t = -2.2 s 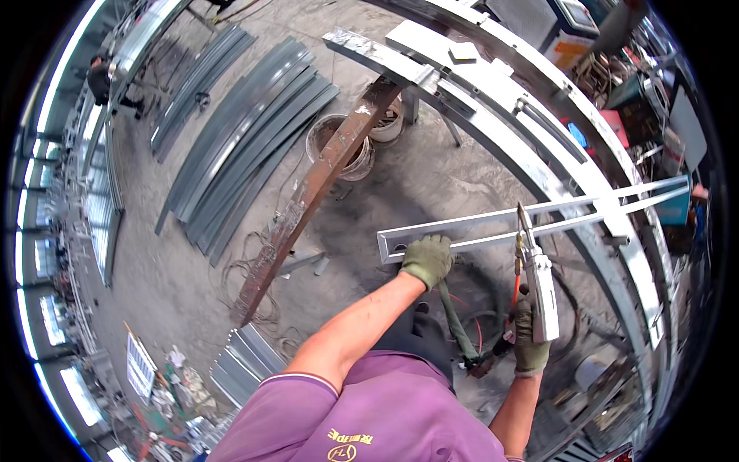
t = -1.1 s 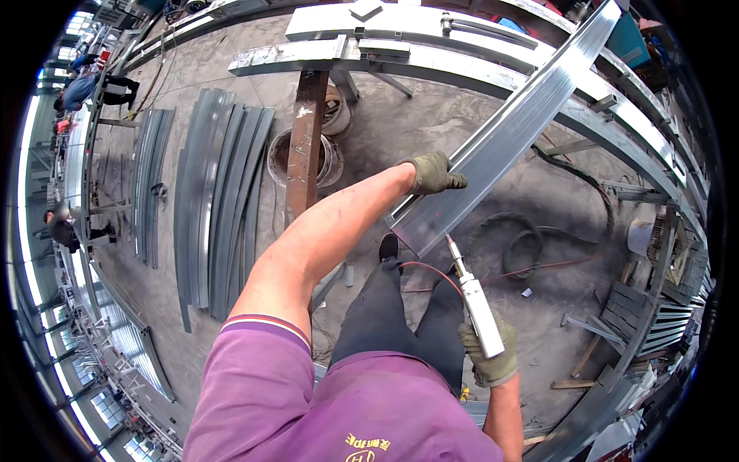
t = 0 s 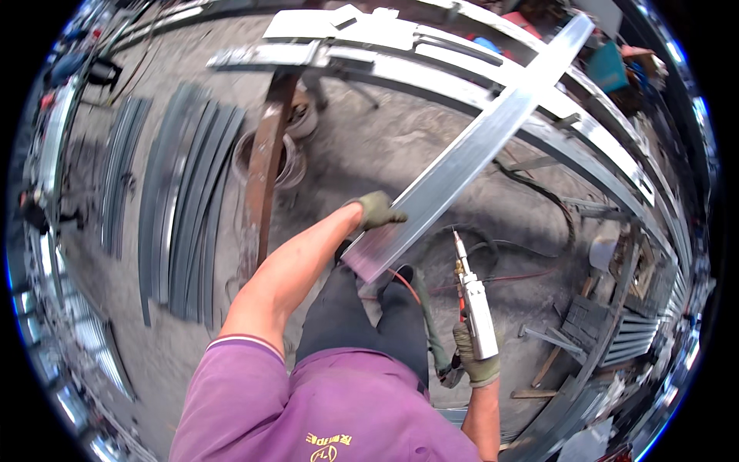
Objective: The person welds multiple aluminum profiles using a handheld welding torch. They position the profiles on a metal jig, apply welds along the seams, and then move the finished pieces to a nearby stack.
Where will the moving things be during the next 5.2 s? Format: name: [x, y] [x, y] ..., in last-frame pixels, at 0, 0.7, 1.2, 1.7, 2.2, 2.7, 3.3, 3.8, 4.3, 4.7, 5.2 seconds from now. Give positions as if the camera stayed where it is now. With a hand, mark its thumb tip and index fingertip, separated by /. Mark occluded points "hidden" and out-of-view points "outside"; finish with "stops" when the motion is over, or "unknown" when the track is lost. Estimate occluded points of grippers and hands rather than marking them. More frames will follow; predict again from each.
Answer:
long silver metal profile: [479, 144] [466, 161] stops
white handheld welding torch: [476, 304] [418, 309] [405, 312] [394, 311] [393, 311] [384, 312] [385, 313] [385, 314] [388, 315] stops
left hand: [407, 219]/[388, 220] [407, 322]/[416, 309] [397, 324]/[414, 308] [384, 319]/[402, 307] [382, 317]/[400, 308] [372, 317]/[393, 309] [374, 318]/[395, 313] [370, 317]/[392, 314] [376, 320]/[397, 316] [378, 323]/[399, 318] [382, 326]/[402, 322]
right hand: [455, 330]/[463, 318] [409, 336]/[413, 322] [402, 342]/[404, 328] [390, 340]/[394, 326] [390, 339]/[395, 328] [375, 339]/[386, 328] [376, 340]/[389, 330] [378, 342]/[391, 331] [381, 343]/[394, 332] [383, 345]/[395, 334] [384, 346]/[397, 337]

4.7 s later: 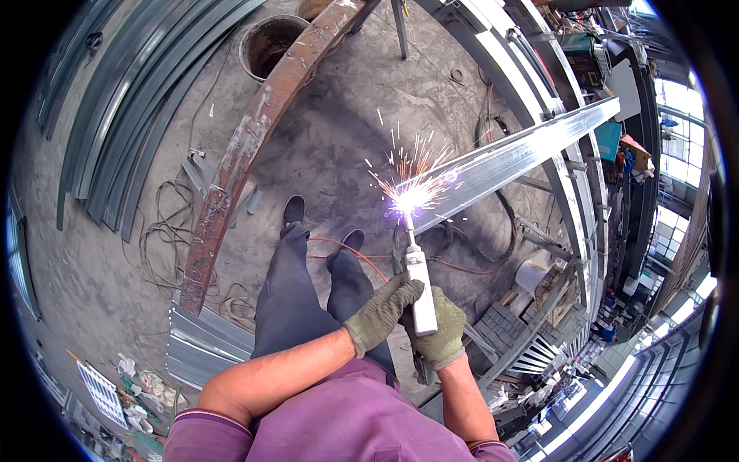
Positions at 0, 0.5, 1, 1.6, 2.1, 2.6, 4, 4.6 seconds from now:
white handheld welding torch: [419, 280] [420, 282] [420, 285] [421, 289] [421, 291] [421, 294] [423, 301] [421, 304]
left hand: [417, 286]/[428, 283] [419, 289]/[428, 287] [420, 291]/[428, 289] [420, 295]/[427, 290] [420, 296]/[428, 294] [421, 300]/[429, 297] [423, 306]/[429, 305] [422, 307]/[427, 312]
right hand: [399, 309]/[414, 299] [399, 311]/[416, 303] [398, 315]/[416, 305] [396, 319]/[414, 306] [396, 322]/[414, 309] [396, 325]/[415, 310] [396, 329]/[421, 319] [401, 328]/[417, 320]

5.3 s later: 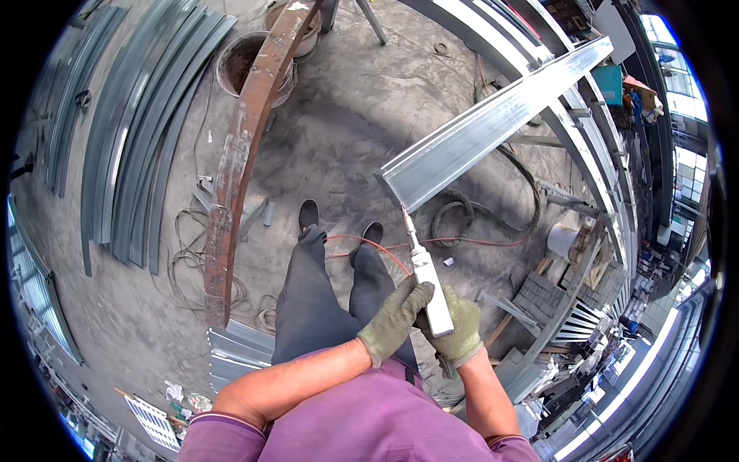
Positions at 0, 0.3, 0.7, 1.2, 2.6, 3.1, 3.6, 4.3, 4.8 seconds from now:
right hand: [410, 313]/[426, 295] [411, 309]/[426, 292] [411, 309]/[428, 290] [410, 312]/[431, 291] [415, 326]/[431, 309] [411, 314]/[426, 299] stops

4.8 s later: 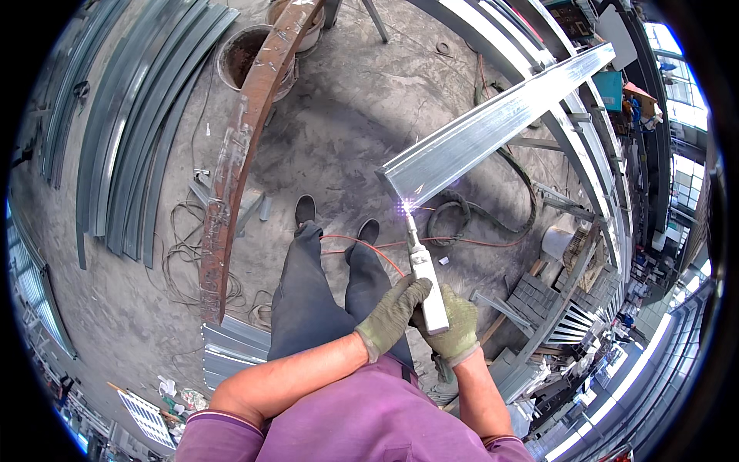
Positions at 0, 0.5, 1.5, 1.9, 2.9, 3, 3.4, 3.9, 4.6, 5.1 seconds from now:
long silver metal profile: [500, 119] [500, 119] [500, 119] [500, 119] [533, 96] [539, 97] [550, 104] [551, 108] [527, 105] [501, 103]
white handheld welding torch: [426, 280] [427, 281] [422, 287] [422, 282] [431, 297] [427, 292] [440, 279] [443, 282] [436, 284] [459, 278]
left hand: [424, 283]/[433, 285] [426, 287]/[435, 287] [422, 292]/[429, 293] [419, 286]/[428, 291] [428, 154]/[413, 141] [425, 156]/[411, 148] [432, 172]/[398, 131] [416, 174]/[405, 127] [398, 138]/[389, 95] [398, 151]/[393, 100]
right hand: [408, 310]/[425, 298] [409, 312]/[426, 300] [401, 317]/[423, 291] [401, 313]/[422, 294] [408, 315]/[422, 306] [405, 313]/[418, 303] [423, 295]/[433, 293] [425, 295]/[436, 297] [418, 299]/[429, 294] [436, 299]/[445, 299]

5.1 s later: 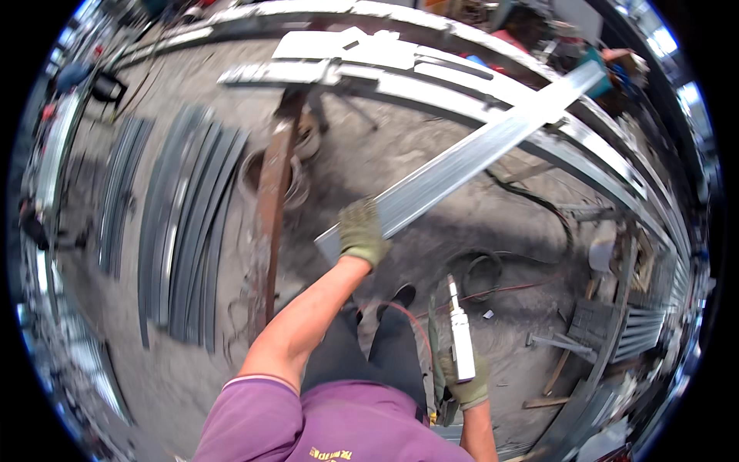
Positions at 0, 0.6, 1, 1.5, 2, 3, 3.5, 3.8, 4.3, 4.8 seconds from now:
long silver metal profile: [464, 159] [459, 180] stops
white handheld welding torch: [461, 335] [414, 315] [402, 308] [390, 307] [386, 328] [336, 309] [341, 307] [341, 308] [341, 307] [347, 307]
left hand: [388, 237]/[369, 196] [414, 355]/[416, 340] [405, 379]/[419, 353] [417, 376]/[422, 365] [413, 384]/[411, 376] [364, 370]/[366, 346] [365, 367]/[370, 348] [365, 368]/[371, 349] [365, 368]/[372, 350] [375, 369]/[379, 361]
right hand: [439, 358]/[451, 356] [402, 341]/[408, 337] [375, 338]/[385, 333] [363, 349]/[376, 322] [381, 371]/[387, 341] [318, 343]/[332, 319] [318, 340]/[335, 319] [318, 340]/[334, 319] [320, 339]/[336, 320] [327, 341]/[339, 321]

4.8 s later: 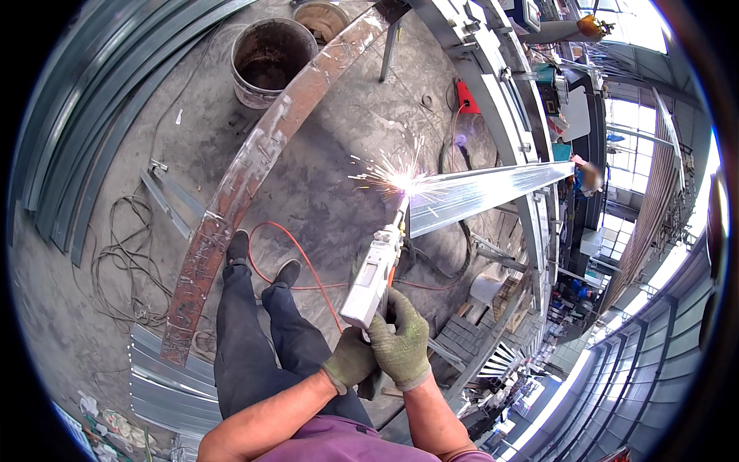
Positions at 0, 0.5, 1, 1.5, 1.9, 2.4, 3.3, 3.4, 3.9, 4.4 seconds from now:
white handheld welding torch: [375, 269] [378, 271] [379, 273] [379, 275] [380, 276] [380, 279] [379, 283] stops

